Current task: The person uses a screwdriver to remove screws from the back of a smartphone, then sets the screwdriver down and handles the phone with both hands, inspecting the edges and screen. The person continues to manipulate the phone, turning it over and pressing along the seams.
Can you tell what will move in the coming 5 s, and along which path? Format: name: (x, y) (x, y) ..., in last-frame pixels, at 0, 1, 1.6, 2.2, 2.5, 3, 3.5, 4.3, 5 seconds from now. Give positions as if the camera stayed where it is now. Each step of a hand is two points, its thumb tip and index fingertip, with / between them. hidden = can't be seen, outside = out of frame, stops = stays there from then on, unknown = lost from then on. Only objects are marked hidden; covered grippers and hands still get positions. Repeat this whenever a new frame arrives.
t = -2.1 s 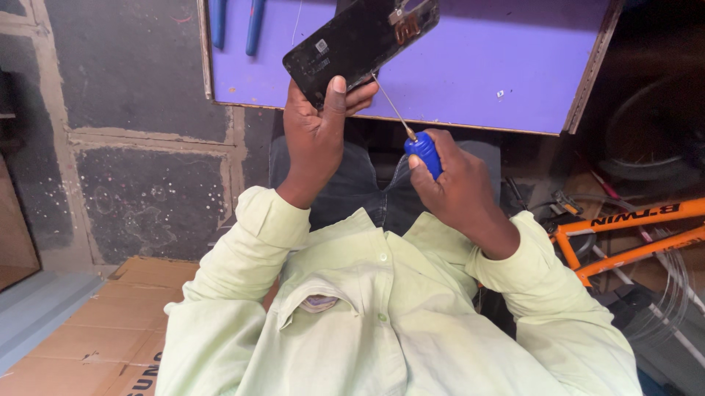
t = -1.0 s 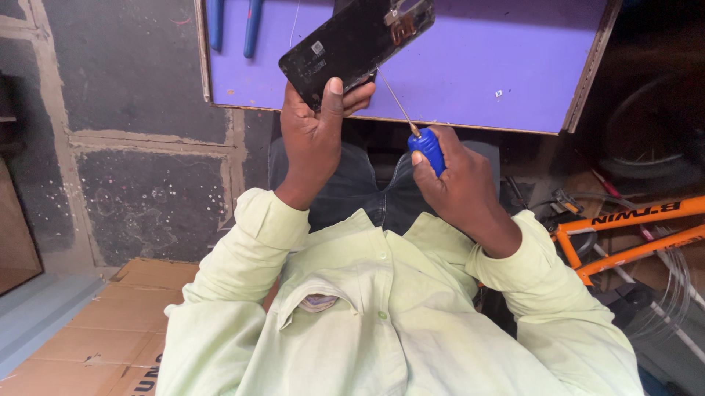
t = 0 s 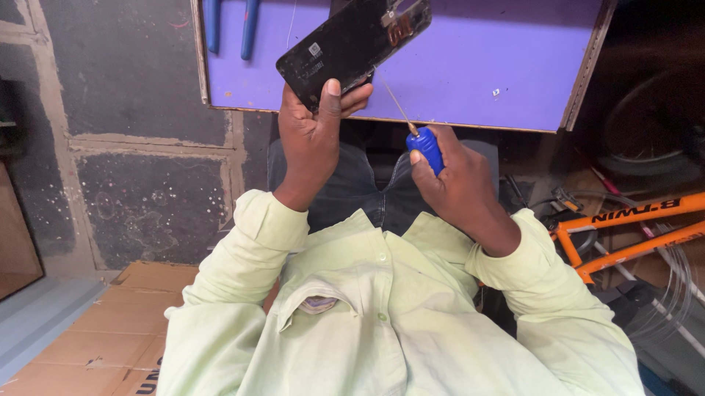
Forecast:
blue-handled screwdriver: (420, 141) (419, 143) (425, 139) stops

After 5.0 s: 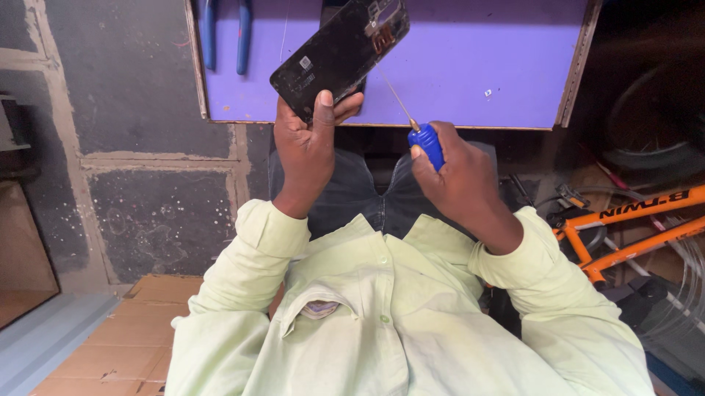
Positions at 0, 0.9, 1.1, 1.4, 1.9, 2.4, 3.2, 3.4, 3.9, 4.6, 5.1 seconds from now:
black smartphone back panel: (340, 53) (340, 53) (338, 53) (339, 53) (341, 52) (342, 53) (343, 54) (342, 53) (340, 47) (351, 44) (350, 44)
blue-handled screwdriver: (422, 137) (425, 134) (426, 135) (424, 134) (411, 148) (409, 150) (407, 151) (410, 149) (400, 155) stops
right hand: (415, 150)/(427, 128) (418, 148)/(430, 128) (418, 149)/(429, 129) (418, 149)/(429, 127) (404, 163)/(413, 141) (403, 164)/(411, 144) (400, 166)/(409, 146) (402, 164)/(412, 144) (396, 172)/(403, 149) stops

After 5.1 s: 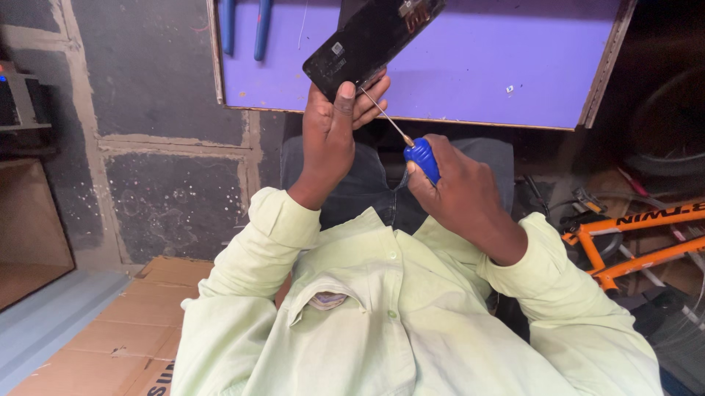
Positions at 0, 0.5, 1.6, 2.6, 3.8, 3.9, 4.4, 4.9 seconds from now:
black smartphone back panel: (372, 36) (365, 34) (366, 24) (366, 16) (363, 50) (364, 51) (358, 55) (359, 54)
left hand: (346, 86)/(354, 65) (346, 85)/(354, 63) (347, 82)/(350, 60) (354, 88)/(362, 80) (367, 98)/(359, 83) (366, 98)/(359, 83) (365, 99)/(359, 85) (365, 99)/(360, 89)
right hand: (411, 167)/(422, 145) (411, 166)/(422, 143) (409, 171)/(421, 144) (417, 167)/(426, 131) stops

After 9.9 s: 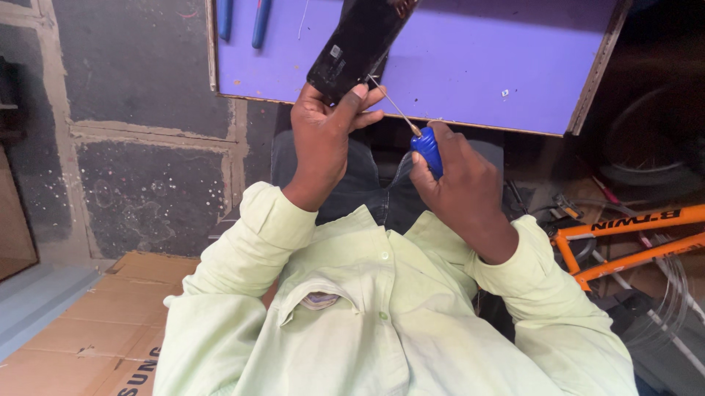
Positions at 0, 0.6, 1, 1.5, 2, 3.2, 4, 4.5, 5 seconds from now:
black smartphone back panel: (362, 42) (362, 41) (360, 43) (359, 14) (348, 27) (358, 25) (351, 38) (358, 31) (352, 33)
left hand: (359, 87)/(355, 74) (359, 86)/(354, 75) (357, 89)/(352, 78) (352, 82)/(351, 68) (351, 88)/(346, 70) (349, 83)/(345, 62) (346, 92)/(342, 76) (347, 92)/(342, 64) (343, 88)/(338, 66)

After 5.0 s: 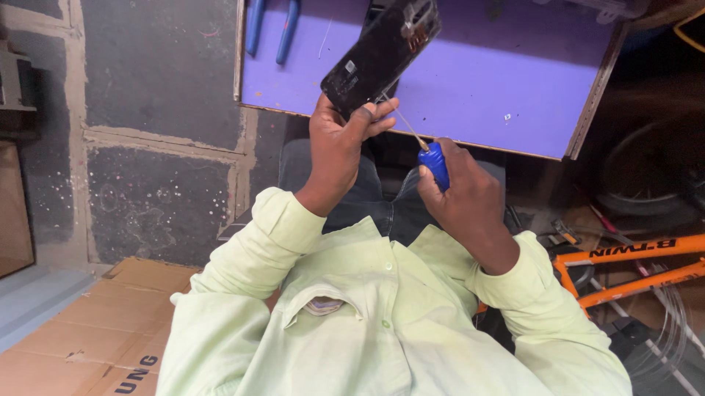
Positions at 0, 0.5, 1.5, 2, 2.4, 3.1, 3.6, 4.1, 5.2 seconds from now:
black smartphone back panel: (380, 57) (377, 62) (375, 63) (376, 66) (374, 66) (375, 66) (371, 65) (376, 68) (380, 74)
left hand: (369, 104)/(365, 85) (370, 108)/(365, 88) (367, 106)/(363, 86) (366, 108)/(362, 87) (366, 107)/(362, 86) (366, 107)/(361, 84) (366, 110)/(360, 83) (365, 109)/(362, 87) (354, 102)/(354, 82)

